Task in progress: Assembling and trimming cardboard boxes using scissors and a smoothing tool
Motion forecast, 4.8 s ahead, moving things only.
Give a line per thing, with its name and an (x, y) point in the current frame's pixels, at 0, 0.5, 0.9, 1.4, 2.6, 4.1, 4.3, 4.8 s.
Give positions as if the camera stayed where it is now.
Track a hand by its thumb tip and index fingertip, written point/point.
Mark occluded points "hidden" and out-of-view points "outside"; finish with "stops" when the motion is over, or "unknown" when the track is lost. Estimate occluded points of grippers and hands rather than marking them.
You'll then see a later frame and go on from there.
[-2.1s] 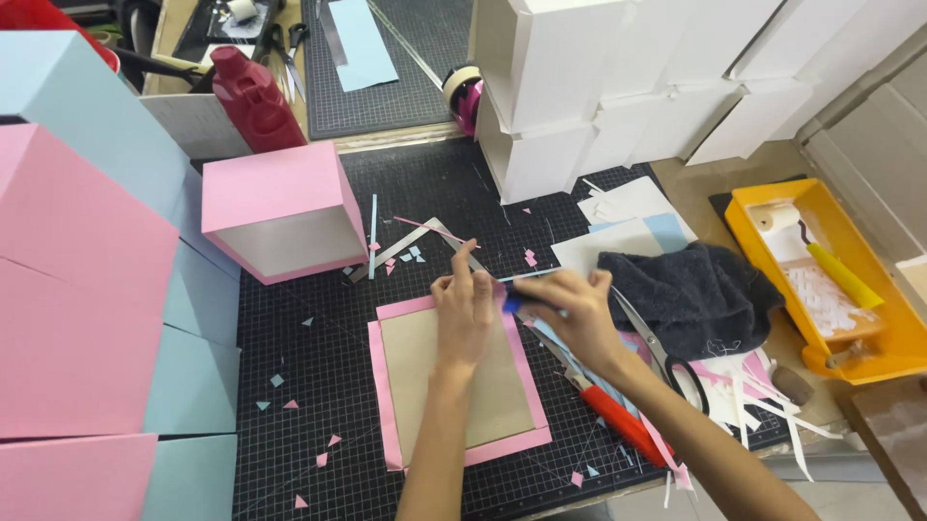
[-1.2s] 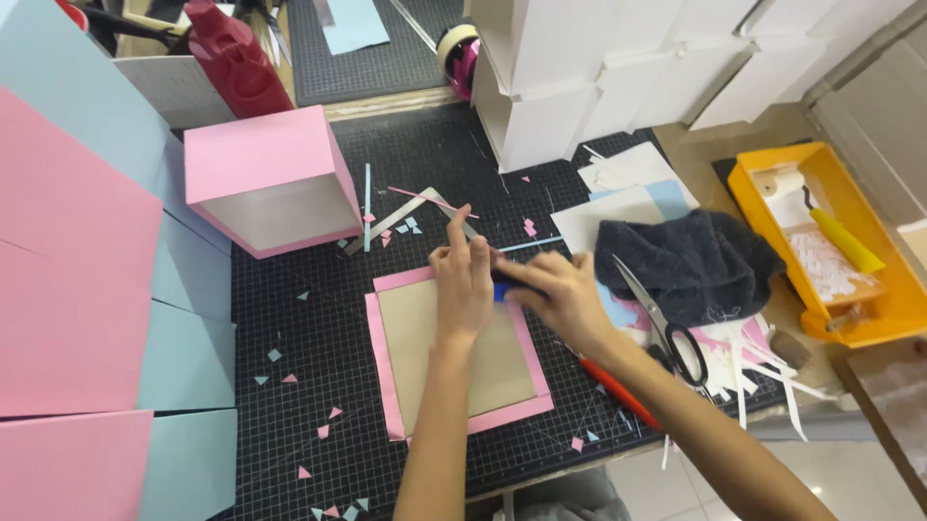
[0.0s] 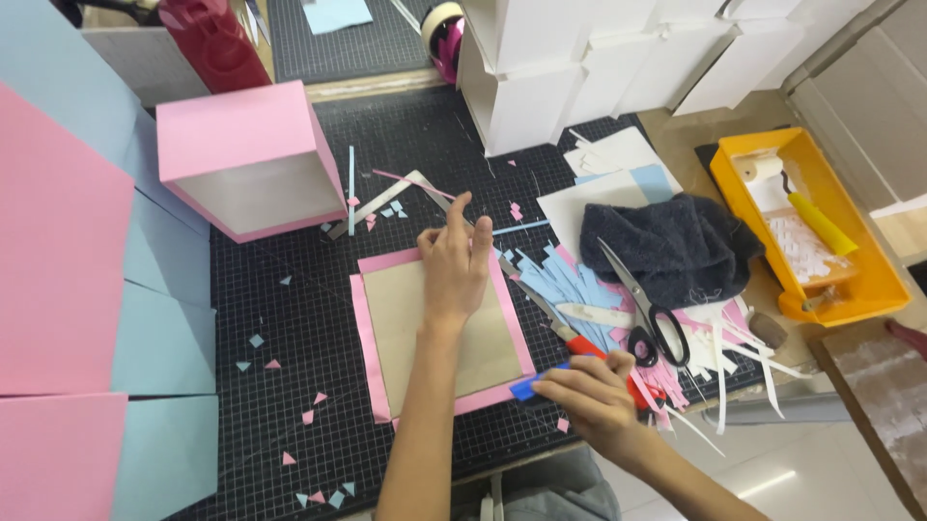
blue and black smoothing squeegee: (536, 385) (534, 364) (547, 368) (569, 374) (520, 338) (540, 310) (532, 279) (511, 204)
right hand: (562, 380)/(540, 375) (541, 384)/(530, 353) (559, 370)/(552, 361) (571, 391)/(555, 385) (529, 335)/(513, 325) (530, 328)/(543, 286) (517, 299)/(535, 262) (497, 224)/(516, 192)

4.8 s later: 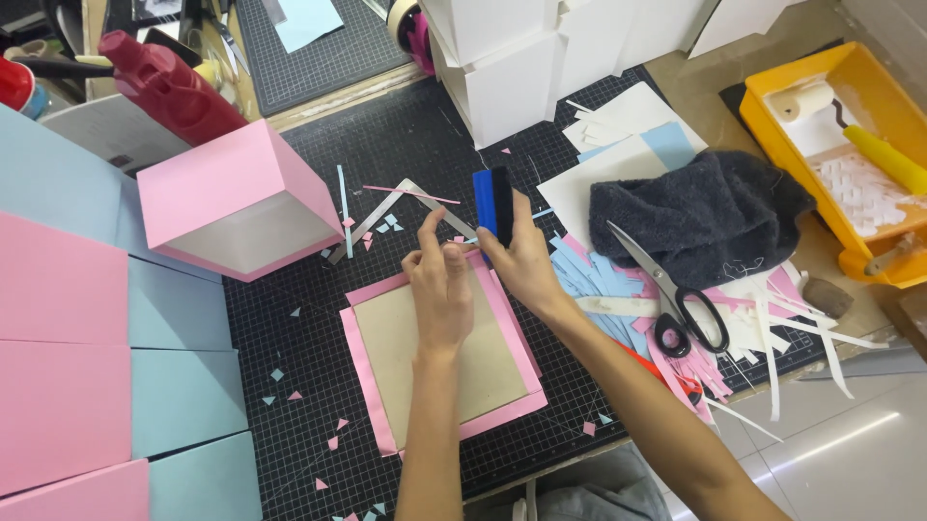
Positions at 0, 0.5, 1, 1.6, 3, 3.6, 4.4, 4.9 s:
pink-edged cardboard box lid: (442, 350) (438, 353) (441, 356) (417, 355) (429, 393) (433, 398) (436, 407) (432, 408)
blue and black smoothing squeegee: (494, 205) (537, 308) (480, 258) (603, 289) (511, 368) (453, 271) (434, 286) (452, 348)
left hand: (451, 250)/(447, 210) (448, 246)/(452, 207) (447, 246)/(447, 208) (343, 306)/(340, 302) (441, 305)/(430, 282) (442, 304)/(432, 290) (406, 337)/(353, 283) (399, 315)/(370, 273)
right hand: (481, 229)/(499, 191) (552, 308)/(533, 289) (498, 267)/(489, 258) (599, 289)/(604, 267) (511, 394)/(496, 355) (445, 279)/(439, 243) (431, 306)/(423, 269) (450, 349)/(436, 310)

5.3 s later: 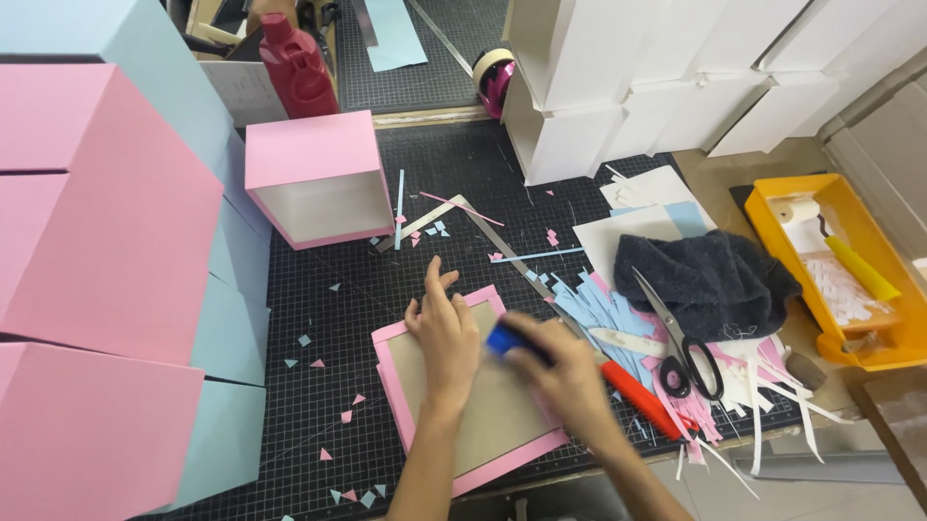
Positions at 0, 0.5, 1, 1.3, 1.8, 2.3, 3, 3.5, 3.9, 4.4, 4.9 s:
pink-edged cardboard box lid: (468, 391) (464, 390) (464, 373) stops
blue and black smoothing squeegee: (514, 342) (527, 395) (564, 395) (522, 323) (517, 309) (513, 295) (526, 305) (550, 409) (576, 378) (561, 372) (555, 371)
left hand: (455, 301)/(440, 260) (466, 308)/(455, 260) (489, 286)/(477, 241) (490, 255)/(483, 232) (488, 256)/(480, 226) (488, 259)/(487, 228) (494, 261)/(482, 223) (494, 262)/(482, 223) (494, 261)/(486, 229) stops
right hand: (507, 360)/(505, 320) (525, 401)/(525, 358) (558, 405)/(553, 363) (531, 327)/(523, 316) (506, 291)/(498, 291) (525, 302)/(515, 296) (516, 319)/(509, 290) (544, 418)/(535, 378) (561, 381)/(565, 362) (549, 377)/(554, 342) (545, 376)/(553, 345)

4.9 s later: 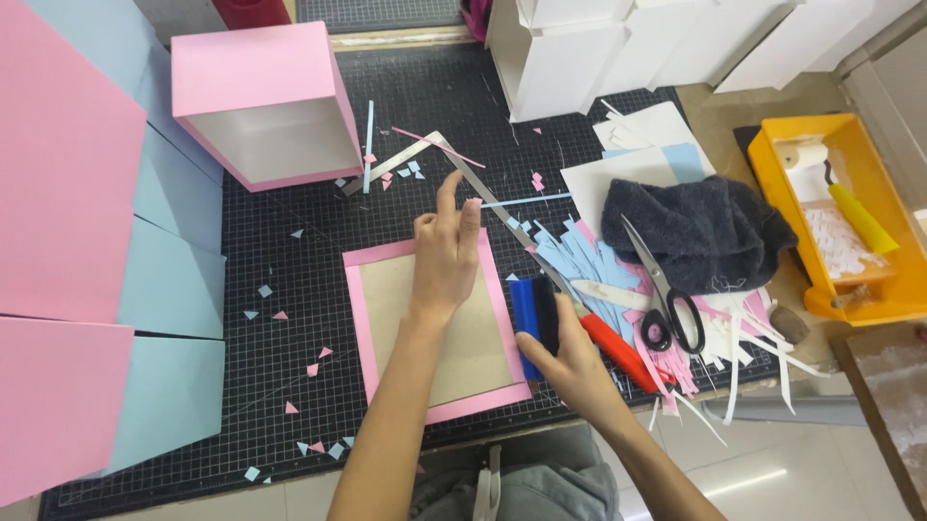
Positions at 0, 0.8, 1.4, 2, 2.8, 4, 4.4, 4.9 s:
blue and black smoothing squeegee: (535, 324) (501, 191) (518, 230) (516, 232) (499, 268) (545, 341) stops
large black-handled scissors: (662, 285) (662, 285) (662, 285) (662, 285) (662, 285) (692, 321) (575, 404) (570, 402)
left hand: (473, 202)/(465, 175) (484, 210)/(461, 168) (460, 208)/(445, 178) (478, 204)/(471, 175) (470, 203)/(461, 168) (505, 390)/(503, 377) (503, 385)/(501, 372) (505, 383)/(505, 364)
right hand: (524, 330)/(535, 297) (482, 202)/(500, 181) (503, 261)/(493, 223) (526, 241)/(514, 209) (507, 278)/(487, 248) (653, 382)/(690, 325) (594, 456)/(587, 404) (578, 434)/(580, 402)

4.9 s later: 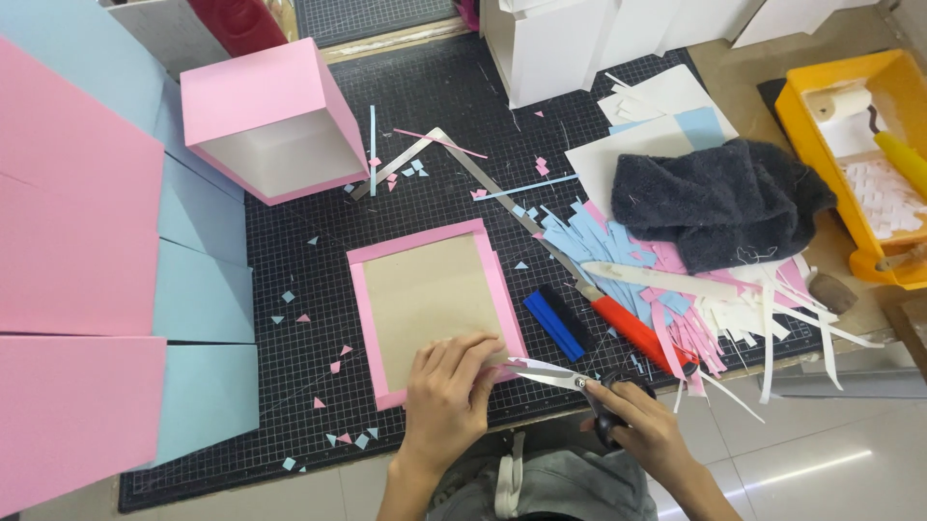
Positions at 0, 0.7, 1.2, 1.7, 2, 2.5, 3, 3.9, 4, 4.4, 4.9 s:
pink-edged cardboard box lid: (435, 310) (419, 313) (415, 313) (442, 303) (409, 313) (419, 339) (419, 332) (400, 312) stops
large black-handled scissors: (582, 382) (436, 331) (404, 342) (441, 198) (579, 205) (590, 350) (584, 385) (474, 315) (433, 328) (385, 328) (390, 326)
left hand: (502, 365)/(501, 347) (484, 377)/(494, 363) (478, 378)/(488, 364) (451, 255)/(450, 222) (337, 279)/(342, 269) (449, 418)/(443, 406) (468, 384)/(462, 381) (458, 378)/(462, 357) stops
right hand: (594, 414)/(591, 381) (517, 314)/(441, 325) (445, 313)/(407, 333) (518, 254)/(448, 172) (585, 272)/(585, 201) (585, 421)/(600, 340) (622, 427)/(595, 386) (547, 341)/(483, 312) (510, 332)/(433, 320) (423, 296)/(368, 328) (423, 294)/(374, 324)

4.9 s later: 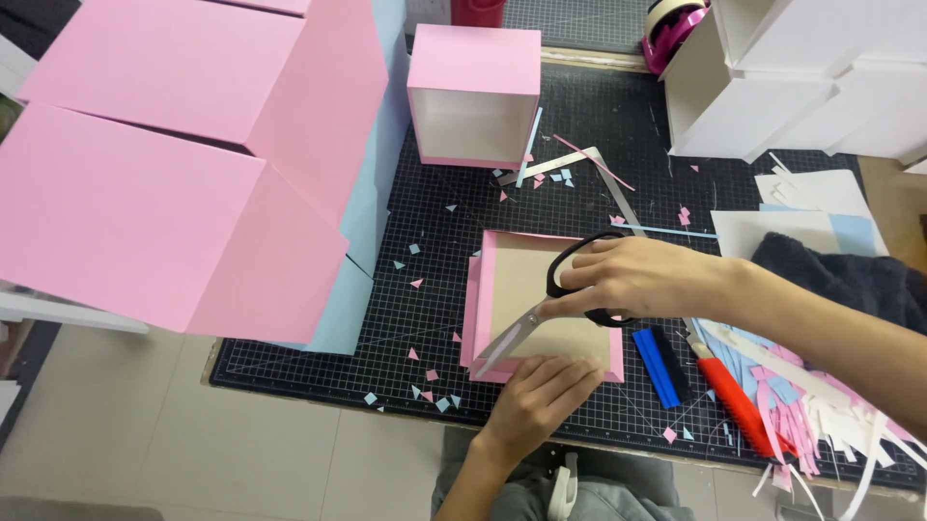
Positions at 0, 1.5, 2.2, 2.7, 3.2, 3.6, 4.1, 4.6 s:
pink-edged cardboard box lid: (546, 305) hidden (619, 302) (600, 312) (595, 308) stops
large black-handled scissors: (533, 316) (774, 361) stops
wooden-handled glue brush: hidden outside outside (708, 462) (756, 409) (798, 392) (809, 384) (701, 476)
right hand: (586, 298)/(535, 309) outside outside (657, 419)/(662, 418) (714, 371)/(709, 375) (742, 354)/(741, 357) (754, 343)/(745, 349) (661, 427)/(660, 426)

